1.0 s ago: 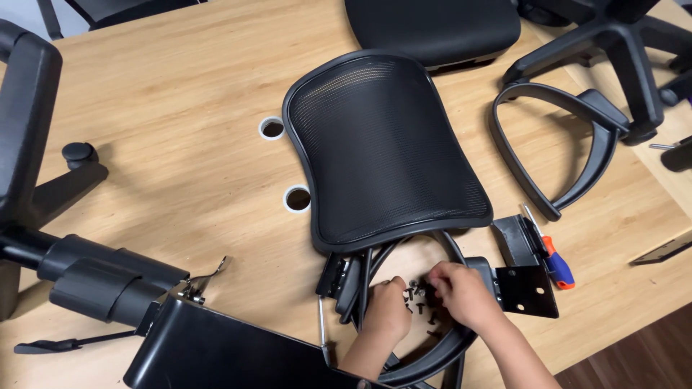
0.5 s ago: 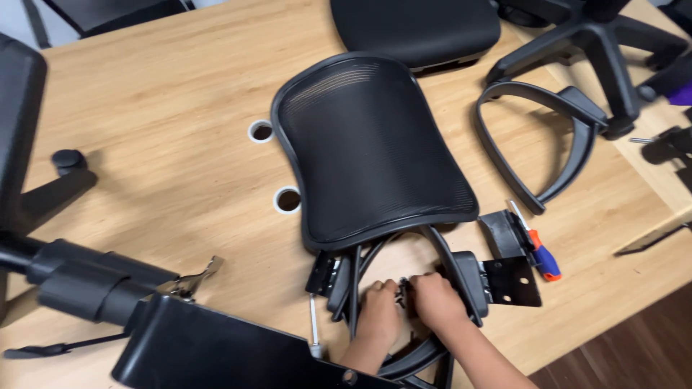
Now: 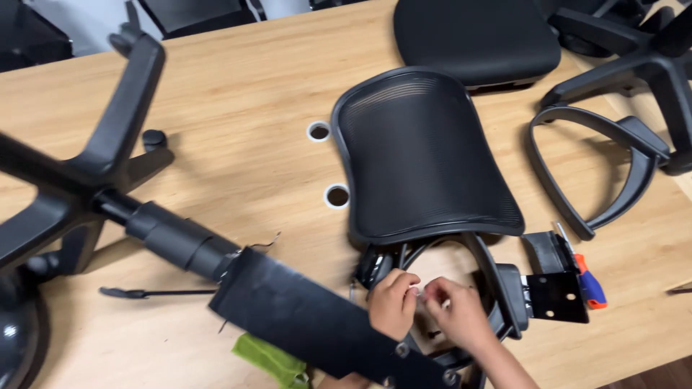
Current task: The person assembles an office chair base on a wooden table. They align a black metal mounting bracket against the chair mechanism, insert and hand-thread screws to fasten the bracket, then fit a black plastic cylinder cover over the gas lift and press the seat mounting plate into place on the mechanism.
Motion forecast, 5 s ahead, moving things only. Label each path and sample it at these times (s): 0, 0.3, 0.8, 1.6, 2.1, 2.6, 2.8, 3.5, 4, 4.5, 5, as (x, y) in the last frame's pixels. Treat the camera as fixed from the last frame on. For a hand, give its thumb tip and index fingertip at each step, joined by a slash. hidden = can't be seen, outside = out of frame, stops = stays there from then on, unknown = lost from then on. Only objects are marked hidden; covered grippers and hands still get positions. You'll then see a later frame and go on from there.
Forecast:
small metal screw: (417, 291) hidden hidden (188, 231) (197, 220) (190, 219) stops
left hand: (414, 290)/(418, 285) (349, 304)/(354, 293) (242, 319)/(249, 316) (184, 229)/(187, 220) (192, 220)/(193, 212) (188, 221)/(188, 213) (184, 220)/(185, 213) (183, 216)/(176, 196) (186, 211)/(190, 217) (187, 222)/(197, 213) (186, 216)/(193, 209)
right hand: (426, 300)/(428, 296) (371, 312)/(372, 300) (275, 298)/(292, 270) (245, 286)/(285, 241) (255, 275)/(290, 233) (254, 276)/(296, 233) (251, 278)/(293, 234) (252, 282)/(295, 237) stops

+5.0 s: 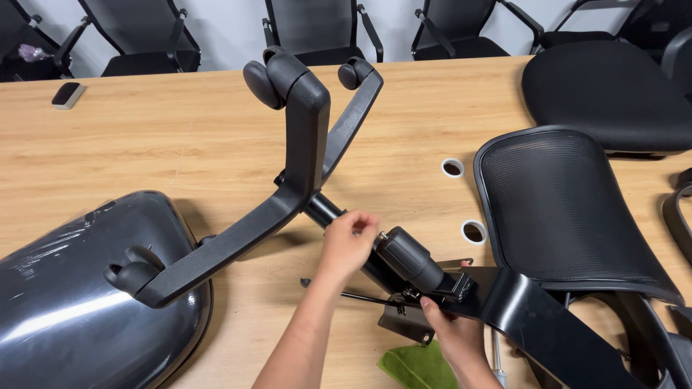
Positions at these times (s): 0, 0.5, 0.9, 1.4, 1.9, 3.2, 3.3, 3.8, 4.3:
black chair base assembly with gas lift, mechanism and bracket: (320, 210) (321, 209) (320, 212) (321, 211) (319, 212) (320, 211) (321, 210) (322, 202) (322, 187)
left hand: (380, 228)/(384, 223) (380, 226)/(385, 223) (375, 217)/(388, 223) (372, 206)/(379, 232) (389, 223)/(386, 231) (404, 241)/(387, 233) (403, 242)/(389, 230) (392, 229)/(389, 217) (419, 279)/(376, 242)
right hand: (424, 301)/(465, 266) (425, 301)/(462, 265) (422, 303)/(459, 268) (421, 303)/(441, 279) (420, 304)/(458, 269) (419, 300)/(441, 277) (419, 300)/(434, 284) (408, 296)/(430, 275) (520, 365)/(495, 341)

